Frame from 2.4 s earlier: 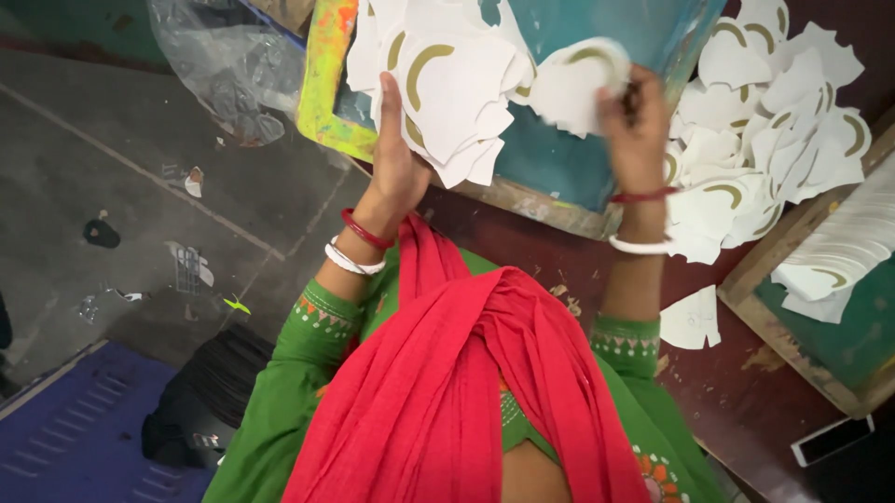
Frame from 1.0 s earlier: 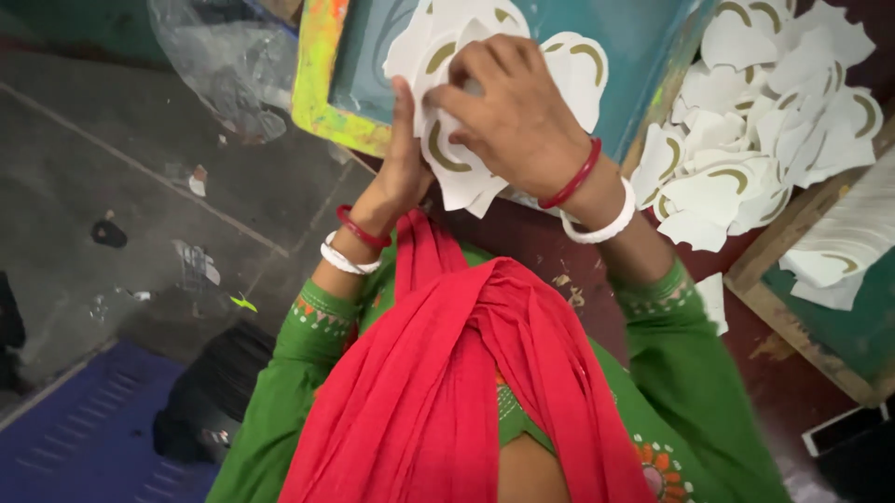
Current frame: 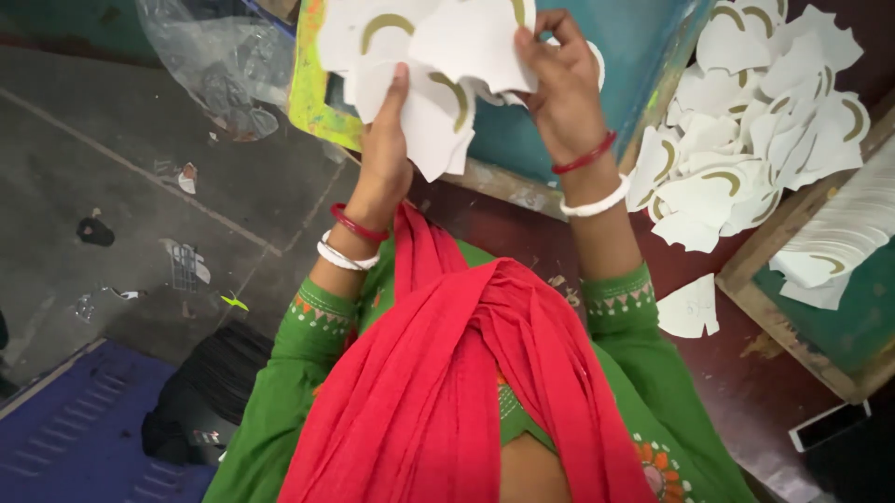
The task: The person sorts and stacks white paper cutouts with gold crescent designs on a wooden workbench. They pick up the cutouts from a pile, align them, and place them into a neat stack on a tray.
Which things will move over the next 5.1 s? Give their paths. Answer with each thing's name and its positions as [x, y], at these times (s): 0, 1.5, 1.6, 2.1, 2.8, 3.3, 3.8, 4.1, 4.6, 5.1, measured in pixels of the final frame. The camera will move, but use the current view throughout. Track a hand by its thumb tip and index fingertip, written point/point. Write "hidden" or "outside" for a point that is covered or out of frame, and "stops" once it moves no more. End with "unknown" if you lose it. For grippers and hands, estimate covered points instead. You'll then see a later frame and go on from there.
bunch of white cutouts with gold crescents: [406, 77] [322, 56] [311, 54] [303, 50] [391, 69] [394, 73] [402, 69] [413, 73] [407, 55] [422, 57]
white cutout with gold crescent: [475, 39] [581, 43] [578, 40] [584, 9] [584, 9] [584, 9] [584, 9] [584, 9] hidden hidden
white cutout with gold crescent: hidden [488, 46] [488, 46] [473, 95] [575, 69] [562, 62] [559, 70] [577, 55] [523, 51] [523, 51]
left hand: [403, 74]/[415, 60] [324, 76]/[331, 55] [319, 75]/[327, 54] [296, 67]/[317, 46] [387, 76]/[389, 53] [385, 77]/[393, 56] [390, 74]/[400, 53] [370, 65]/[413, 44] [352, 63]/[408, 39] [370, 69]/[432, 44]
right hand: [535, 36]/[542, 26] [571, 96]/[602, 1] [552, 81]/outside [506, 82]/[507, 65] [659, 39]/outside [598, 38]/[580, 8] [572, 60]/[584, 29] [602, 42]/[616, 3] [484, 97]/[496, 89] [455, 107]/[482, 61]

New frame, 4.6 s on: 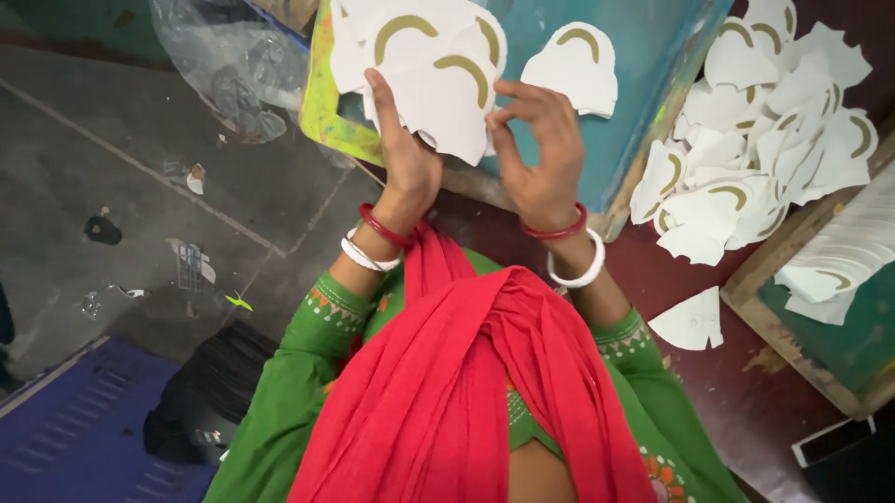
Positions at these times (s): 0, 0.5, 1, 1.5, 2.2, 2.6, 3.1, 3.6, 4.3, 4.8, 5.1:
bunch of white cutouts with gold crescents: [422, 70] [438, 72] [436, 60] [462, 48] [453, 41] [462, 48] [433, 53] [440, 53] [500, 57] [499, 57] [478, 63]
left hand: [370, 78]/[423, 54] [386, 83]/[446, 60] [345, 76]/[411, 33] [408, 25]/[476, 33] [406, 51]/[470, 38] [373, 84]/[468, 58] [414, 68]/[464, 47] [435, 72]/[471, 52] [482, 110]/[505, 95] [474, 111]/[485, 78] [442, 77]/[491, 65]
right hand: [499, 110]/[511, 102] [469, 119]/[496, 76] [520, 103]/[530, 90] [459, 120]/[451, 98] [511, 110]/[531, 91] [470, 81]/[509, 51] [517, 107]/[534, 64] [548, 82]/[566, 67] [533, 75]/[523, 54] [527, 75]/[556, 53] [674, 43]/[694, 3]

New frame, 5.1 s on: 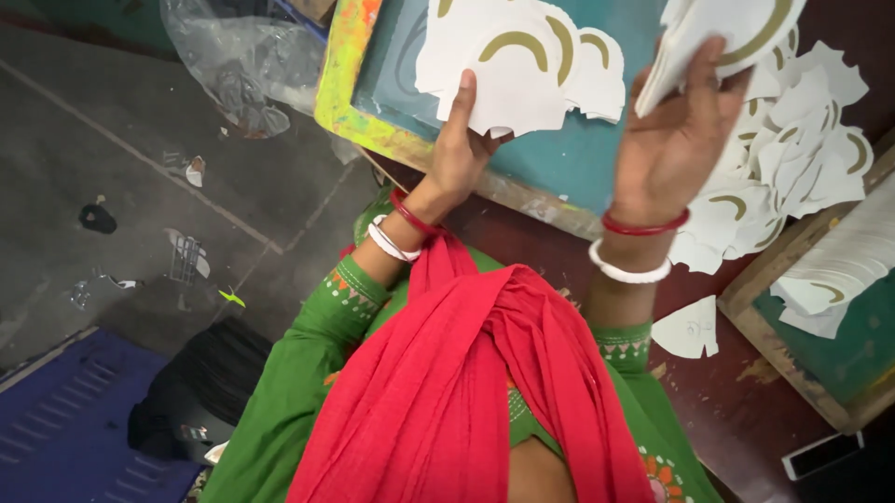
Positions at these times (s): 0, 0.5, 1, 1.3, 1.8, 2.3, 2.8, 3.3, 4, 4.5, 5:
bunch of white cutouts with gold crescents: [496, 67] [510, 74] [514, 69] [542, 77] [569, 74] [597, 89] [563, 78] [546, 90] [584, 76] [583, 88] [587, 93]
left hand: [461, 79]/[509, 70] [447, 76]/[514, 69] [451, 64]/[504, 62] [495, 92]/[526, 84] [523, 111]/[551, 86] [528, 144]/[548, 129] [524, 109]/[530, 84] [470, 73]/[533, 72] [565, 71]/[550, 11] [548, 93]/[564, 21] [557, 96]/[594, 0]
right hand: [694, 58]/[714, 22] [543, 95]/[567, 73] [581, 124]/[608, 104] [579, 64]/[603, 37] [620, 73]/[662, 53] [691, 66]/[733, 38] [616, 82]/[612, 64] [604, 75]/[626, 36] [599, 85]/[628, 58] [576, 107]/[604, 73] [575, 106]/[618, 61]

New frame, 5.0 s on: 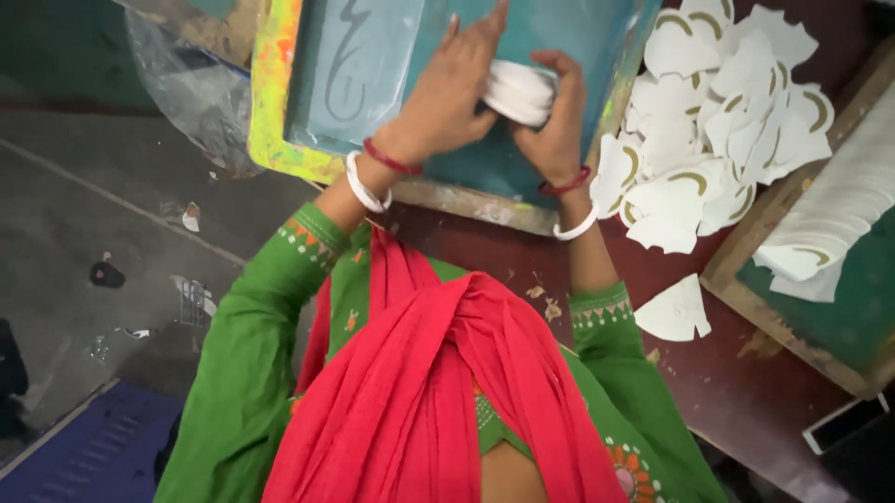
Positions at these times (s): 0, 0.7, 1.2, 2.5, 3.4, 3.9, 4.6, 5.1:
bunch of white cutouts with gold crescents: [519, 92] [529, 55] [527, 73] [531, 81] [495, 124] [483, 123] outside outside
left hand: [491, 100]/[500, 4] [503, 81]/outside [502, 94]/[524, 10] [513, 90]/[548, 24] [486, 141]/[511, 106] [475, 142]/[498, 93] [493, 184]/[508, 141] [487, 164]/[496, 128]
right hand: [513, 106]/[542, 56] [519, 93]/[555, 42] [523, 91]/[545, 52] [529, 109]/[551, 69] [500, 146]/[527, 115] [498, 155]/[516, 111] outside outside

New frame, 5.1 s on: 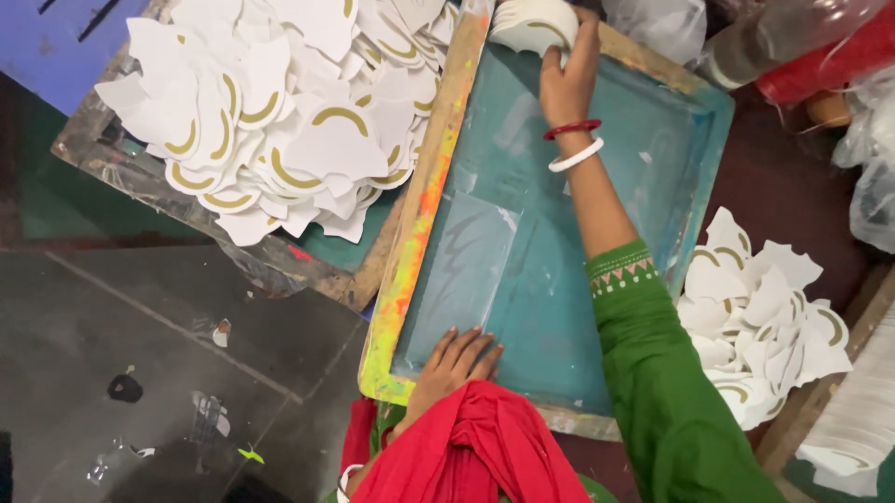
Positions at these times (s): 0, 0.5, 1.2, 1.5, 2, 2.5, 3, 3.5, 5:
bunch of white cutouts with gold crescents: [533, 25] [517, 36] [553, 88] hidden hidden hidden hidden hidden hidden
handful of white cutouts with gold crescents: hidden hidden hidden hidden hidden [772, 363] [830, 395] [833, 390] [524, 330]
left hand: [491, 373]/[497, 346] [486, 376]/[491, 348] [488, 366]/[496, 337] [538, 383]/[549, 358] [642, 495]/[670, 481] [630, 492]/[652, 476] [641, 475]/[657, 457] [665, 378]/[676, 366] [521, 348]/[522, 316]
right hand: [555, 46]/[574, 9] [533, 37]/[581, 7] [656, 304]/[696, 290] [748, 471]/[788, 484] [715, 374]/[802, 364] [748, 377]/[781, 359] [798, 415]/[802, 420] [809, 409]/[845, 401] [543, 339]/[555, 331]

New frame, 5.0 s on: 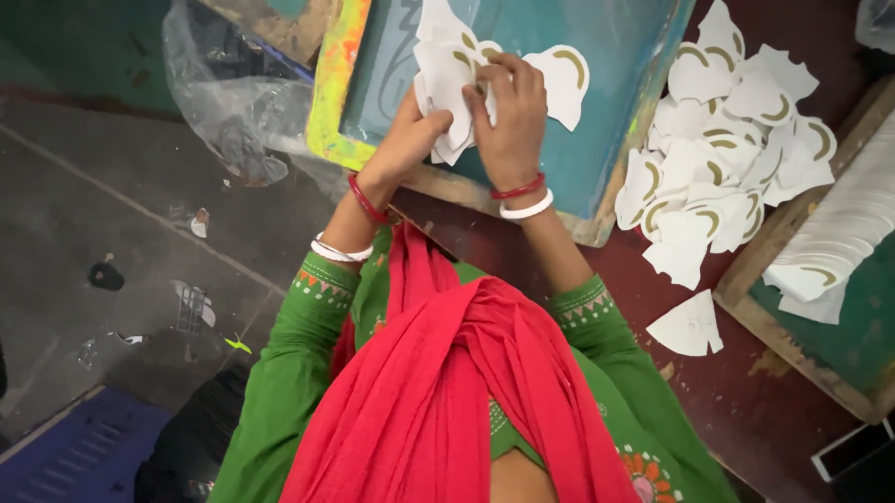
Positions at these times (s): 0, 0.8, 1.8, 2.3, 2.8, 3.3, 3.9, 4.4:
handful of white cutouts with gold crescents: [450, 81] [432, 85] [448, 102] [437, 102] [440, 94] [443, 93] [431, 89] [452, 91]
white cutout with gold crescent: hidden hidden [552, 49] [570, 100] hidden hidden hidden hidden
white cutout with gold crescent: hidden hidden hidden [446, 116] [561, 97] hidden hidden hidden
white cutout with gold crescent: hidden hidden hidden hidden [448, 99] [568, 85] [558, 99] hidden
white cutout with gold crescent: hidden hidden hidden hidden hidden [425, 76] [418, 75] [527, 86]
left hand: [449, 116]/[453, 75] [425, 122]/[428, 94] [433, 121]/[424, 59] [416, 78]/[429, 50] [410, 73]/[433, 64] [415, 79]/[421, 61] [423, 79]/[425, 50] [428, 90]/[419, 53]
right hand: [470, 80]/[487, 66] [455, 104]/[465, 78] [583, 22]/[572, 20] [454, 99]/[456, 68] [473, 76]/[484, 69] [602, 98]/[613, 96] [449, 77]/[470, 65] [517, 62]/[515, 48]

